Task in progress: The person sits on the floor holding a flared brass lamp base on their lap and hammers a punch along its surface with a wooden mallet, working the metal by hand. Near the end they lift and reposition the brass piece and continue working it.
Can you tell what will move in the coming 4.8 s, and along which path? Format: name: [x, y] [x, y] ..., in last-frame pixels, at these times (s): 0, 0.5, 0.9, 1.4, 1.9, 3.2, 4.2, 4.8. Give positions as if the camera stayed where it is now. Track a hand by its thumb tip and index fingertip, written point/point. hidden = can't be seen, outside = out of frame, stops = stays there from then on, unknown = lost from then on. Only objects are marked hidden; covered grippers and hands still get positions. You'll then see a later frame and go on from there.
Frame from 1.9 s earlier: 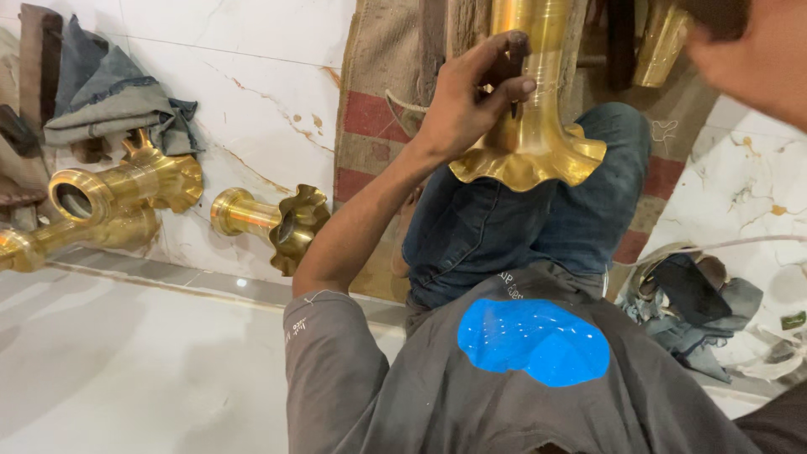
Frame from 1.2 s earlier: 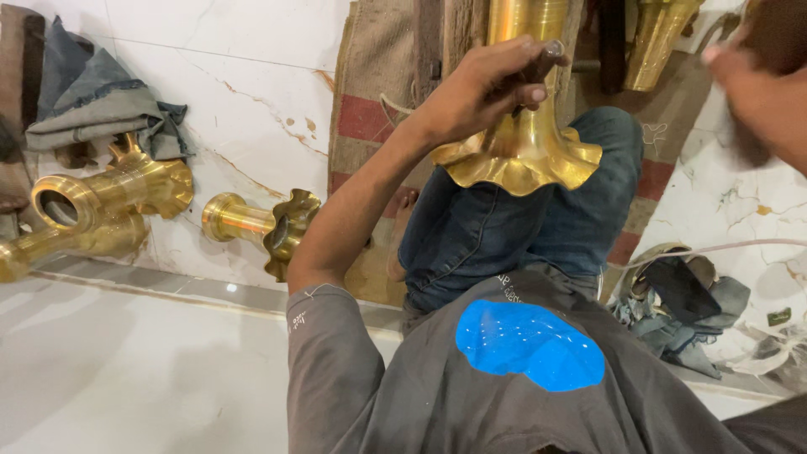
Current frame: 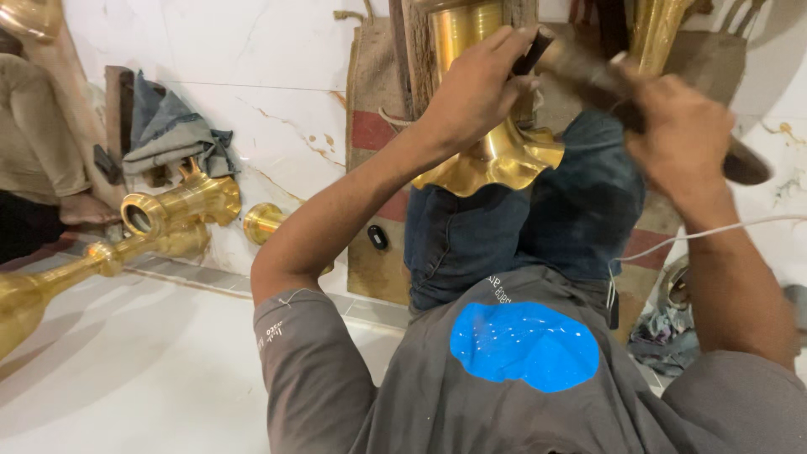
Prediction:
dark metal punch: [531, 53] [497, 64] [524, 61] [529, 56] [498, 59] [531, 57] [507, 76] [525, 77]
flat wooden mallet: [624, 98] [657, 25] [630, 57] [661, 47] [607, 37] [660, 83] [641, 35] [677, 49]
left hand: [535, 81]/[542, 29] [511, 83]/[498, 51] [527, 88]/[525, 50] [528, 83]/[526, 55] [502, 75]/[492, 45] [537, 87]/[545, 28] [511, 103]/[510, 60] [519, 104]/[524, 77]
right hand: [632, 129]/[627, 68] [638, 48]/[653, 17] [654, 88]/[666, 23] [655, 92]/[672, 24] [661, 74]/[649, 9] [631, 148]/[687, 82] [636, 70]/[636, 16] [632, 107]/[660, 26]

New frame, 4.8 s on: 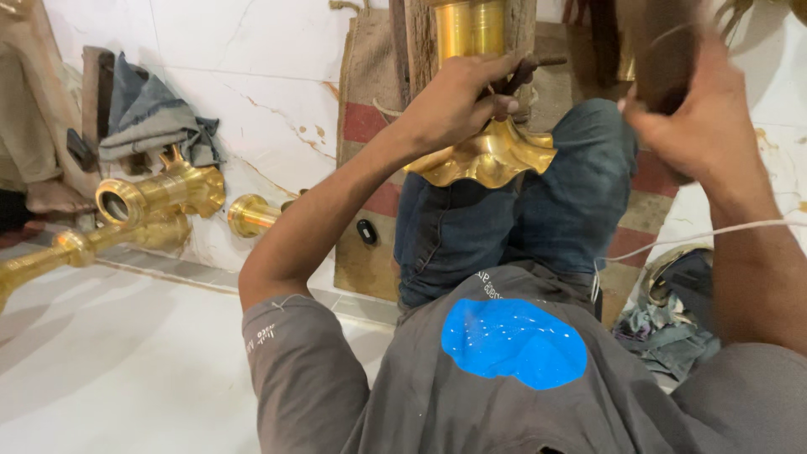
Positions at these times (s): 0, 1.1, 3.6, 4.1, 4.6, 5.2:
dark metal punch: [518, 76] [419, 94] [431, 92] [432, 91] [406, 63] [498, 46]
bulbous brass vase with tapered stem: hidden outside [620, 11] stops
left hand: [512, 102]/[517, 75] [435, 90]/[421, 67] [448, 91]/[432, 68] [448, 91]/[433, 68] [424, 61]/[403, 36] [515, 69]/[509, 7]
right hand: [620, 109]/[649, 30] outside unknown

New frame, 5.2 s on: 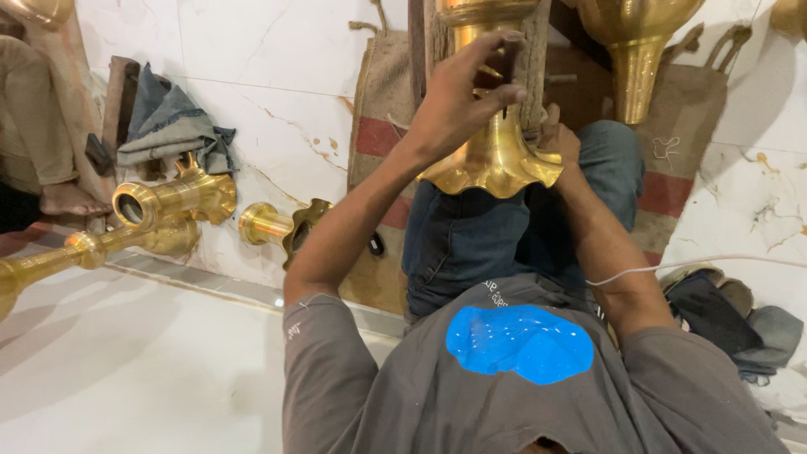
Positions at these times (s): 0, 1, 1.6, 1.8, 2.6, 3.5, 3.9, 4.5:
dark metal punch: [508, 69] [540, 86] [530, 91] [530, 85] [515, 81] [509, 85] [507, 84] [479, 94]
flat wooden mallet: hidden [685, 70] [644, 96] [690, 78] [655, 62] [671, 56] [681, 52] [606, 96]
left hand: [524, 92]/[519, 34] [525, 110]/[554, 68] [520, 113]/[543, 72] [521, 108]/[540, 73] [514, 107]/[525, 71] [506, 112]/[519, 74] [507, 111]/[515, 75] [498, 106]/[485, 72]
right hand: [496, 124]/[533, 95] [640, 127]/[756, 50] [661, 127]/[687, 58] [667, 122]/[675, 61] [657, 117]/[658, 45] [646, 101]/[657, 32] [644, 99]/[665, 35] [627, 117]/[611, 38]

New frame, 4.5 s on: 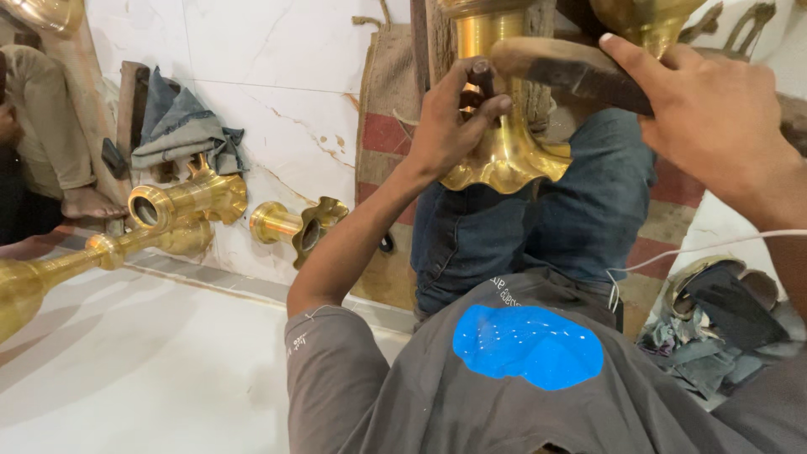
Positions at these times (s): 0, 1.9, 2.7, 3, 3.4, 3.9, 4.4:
dark metal punch: [485, 86] [494, 101] [519, 112] [527, 84] [529, 108] [540, 94] [503, 90]
flat wooden mallet: [618, 83] hidden [669, 59] [639, 26] [669, 62] [756, 30] hidden
left hand: [505, 97]/[491, 62] [508, 110]/[510, 81] [542, 103]/[552, 62] [540, 96]/[537, 73] [549, 105]/[559, 73] [554, 101]/[562, 74] [507, 72]/[507, 60]

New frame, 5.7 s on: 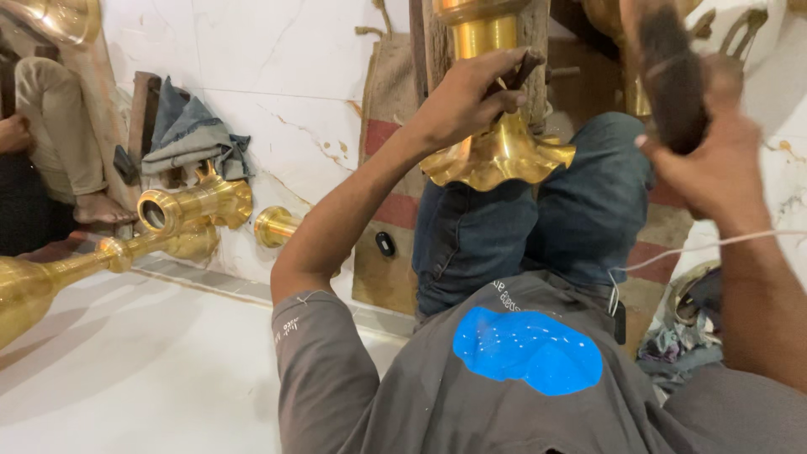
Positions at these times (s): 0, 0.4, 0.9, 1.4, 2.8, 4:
dark metal punch: [522, 72] [510, 75] [503, 80] [519, 85] stops
flat wooden mallet: [672, 88] [618, 55] [621, 30] [617, 56] [636, 59] [628, 53]
left hand: [520, 98]/[531, 55] [513, 96]/[518, 56] [509, 101]/[509, 63] [517, 109]/[511, 92] [523, 100]/[536, 72] [522, 106]/[529, 75]
right hand: [644, 137]/[705, 66] [651, 90]/[658, 11] [618, 71]/[632, 3] [620, 99]/[643, 33] [672, 99]/[680, 30] [673, 89]/[675, 22]

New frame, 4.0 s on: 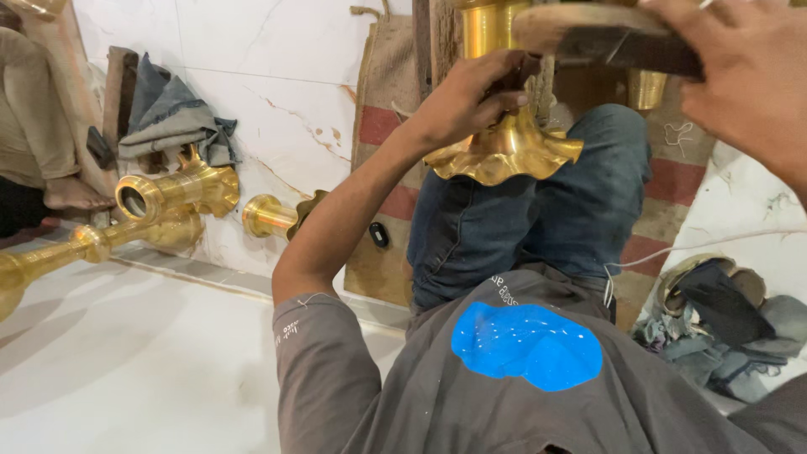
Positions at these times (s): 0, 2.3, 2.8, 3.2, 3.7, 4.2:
dark metal punch: [522, 73] [476, 95] [483, 91] [490, 89] [402, 86] [468, 51]
flat wooden mallet: [630, 44] hidden hidden hidden [625, 102] [639, 48]
left hand: [522, 96]/[529, 64] [494, 97]/[489, 80] [497, 102]/[498, 79] [500, 101]/[505, 76] [395, 58]/[390, 42] [491, 59]/[483, 20]

